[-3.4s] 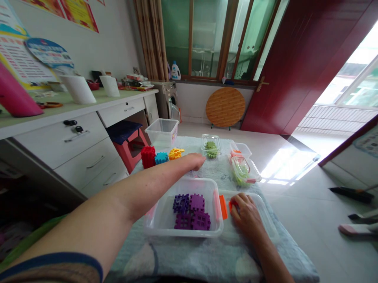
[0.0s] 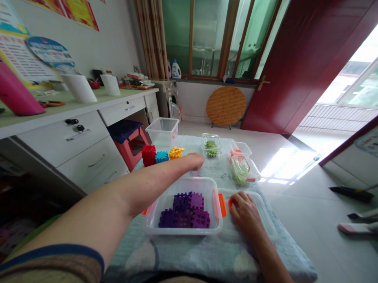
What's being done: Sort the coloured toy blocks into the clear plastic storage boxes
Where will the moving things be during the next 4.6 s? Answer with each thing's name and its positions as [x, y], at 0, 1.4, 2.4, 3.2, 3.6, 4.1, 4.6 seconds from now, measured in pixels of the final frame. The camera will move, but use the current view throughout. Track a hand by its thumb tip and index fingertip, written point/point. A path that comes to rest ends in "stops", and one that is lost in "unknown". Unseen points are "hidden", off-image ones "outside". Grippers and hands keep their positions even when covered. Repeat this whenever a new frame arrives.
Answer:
bunch of dark purple blocks: hidden [209, 184] [184, 201] [172, 200] stops
left hand: [196, 172]/[202, 168] [201, 190]/[209, 185] [174, 206]/[181, 197] [161, 181]/[162, 177] [157, 186]/[163, 179] [157, 188]/[163, 181] [154, 191]/[159, 185]
right hand: [233, 203]/[230, 205] [233, 203]/[231, 205] [233, 204]/[231, 206] [247, 214]/[241, 211] [245, 216]/[236, 211] [241, 215]/[234, 204] [254, 207]/[256, 209]

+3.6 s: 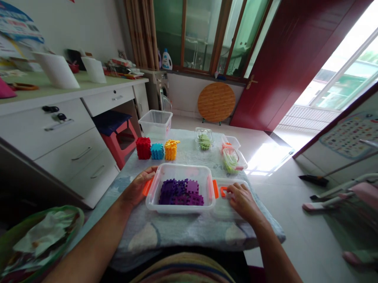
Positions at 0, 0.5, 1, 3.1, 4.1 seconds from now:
clear storage box with orange latches: [181, 190] [181, 190] [181, 190] [181, 200] [181, 199]
clear lid with orange handle: [233, 199] [232, 198] [240, 190] [182, 189] [182, 188]
left hand: [157, 174]/[161, 169] [156, 176]/[161, 170] [154, 179]/[157, 174] [157, 186]/[157, 176] [155, 186]/[156, 179]
right hand: [234, 199]/[227, 195] [231, 198]/[225, 189] [242, 189]/[244, 191] [209, 190]/[211, 175] [208, 188]/[208, 176]

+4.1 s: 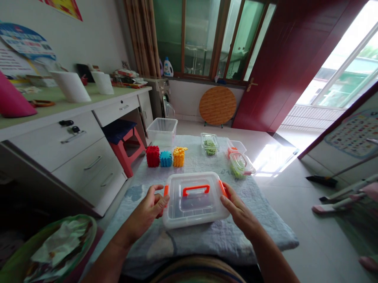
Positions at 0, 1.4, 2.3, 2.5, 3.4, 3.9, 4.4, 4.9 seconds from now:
clear storage box with orange latches: [196, 207] [196, 191] [204, 136] [199, 134] [190, 134] [190, 137] [193, 141] [193, 141]
clear lid with orange handle: [196, 196] [198, 182] [207, 125] [200, 125] [190, 125] [191, 130] [193, 134] [193, 134]
left hand: [170, 195]/[168, 187] [176, 167]/[178, 167] [169, 170]/[171, 171] stops
right hand: [221, 195]/[218, 183] [211, 174]/[210, 173] [214, 123]/[209, 120] [204, 124]/[199, 120] [193, 124]/[189, 122] [194, 127]/[190, 125] [195, 132]/[192, 131] [209, 149]/[206, 147]

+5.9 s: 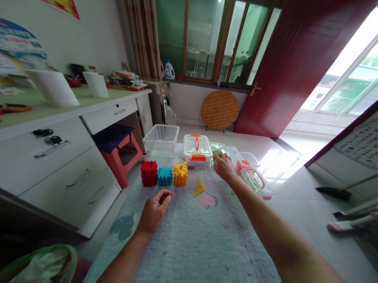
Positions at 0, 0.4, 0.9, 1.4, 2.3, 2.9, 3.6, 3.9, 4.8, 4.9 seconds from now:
large clear box with pink label: [161, 141] [161, 141] [161, 141] [161, 141] [161, 141] [161, 141] [162, 139] [162, 138] [220, 179] [219, 187]
yellow triangular block: [200, 188] [200, 194] [197, 209] [205, 211] [182, 164] [180, 165] [180, 165] [180, 165] hidden hidden
left hand: [171, 196]/[172, 196] [171, 196]/[172, 196] [177, 203]/[179, 198] [197, 214]/[207, 213] [182, 169]/[182, 163] [176, 152]/[176, 151] [167, 133]/[167, 136] [163, 131]/[164, 134] [232, 218]/[227, 217] [237, 227]/[231, 226]
right hand: [217, 164]/[214, 161] [205, 197]/[194, 191] [201, 203]/[192, 197] [218, 199]/[212, 196] [219, 199]/[215, 197] [219, 199]/[214, 197] [218, 198]/[214, 197] [218, 198]/[214, 197] [252, 199]/[249, 190] [245, 206]/[246, 193]

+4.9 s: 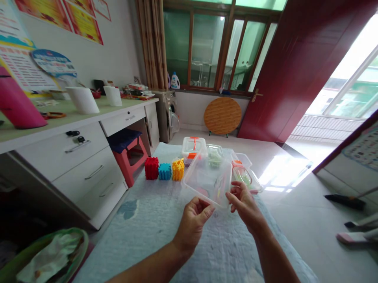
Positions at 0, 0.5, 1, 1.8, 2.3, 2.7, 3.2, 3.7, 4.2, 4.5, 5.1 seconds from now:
large clear box with pink label: [208, 179] [212, 189] [212, 195] [204, 200] stops
bunch of yellow blocks: [178, 169] [178, 169] [178, 169] [178, 169] [178, 169] [178, 167] [180, 166] [178, 165] [179, 163] [180, 165] [180, 160]
left hand: [215, 205]/[212, 207] [183, 197]/[180, 199] [194, 201]/[192, 187] [173, 201]/[174, 192] [172, 186]/[172, 179] [177, 177]/[182, 158] [178, 175]/[183, 161] [176, 171]/[180, 160] [178, 171]/[183, 160] [178, 172]/[183, 163] [180, 169]/[183, 158]
right hand: [226, 193]/[230, 184] [236, 190]/[237, 186] [238, 189]/[237, 187] [230, 185]/[224, 183] [233, 185]/[229, 186] [230, 194]/[227, 194] [232, 194]/[228, 197] [234, 198]/[230, 200] stops

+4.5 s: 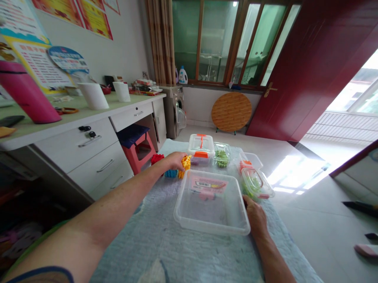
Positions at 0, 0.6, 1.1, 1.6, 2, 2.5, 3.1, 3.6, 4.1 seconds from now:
large clear box with pink label: [211, 203] [211, 202] [210, 203] [212, 202] [213, 194] [213, 200] [213, 201] [214, 201] [208, 201]
bunch of yellow blocks: [186, 163] [187, 158] [203, 169] [191, 159] [188, 156] [187, 162] [188, 163] [188, 161] [193, 152]
left hand: [183, 171]/[189, 161] [186, 167]/[189, 157] [202, 183]/[210, 169] [190, 172]/[195, 158] [189, 166]/[189, 155] [185, 171]/[188, 162] [187, 175]/[190, 164] [184, 171]/[190, 162] [192, 166]/[196, 151]
right hand: [241, 201]/[238, 202] [241, 201]/[238, 202] [241, 202]/[238, 203] [241, 203]/[238, 201] [243, 203]/[239, 205] [237, 205]/[236, 210] [235, 208]/[233, 212] [234, 209]/[231, 210] [232, 212]/[230, 214]

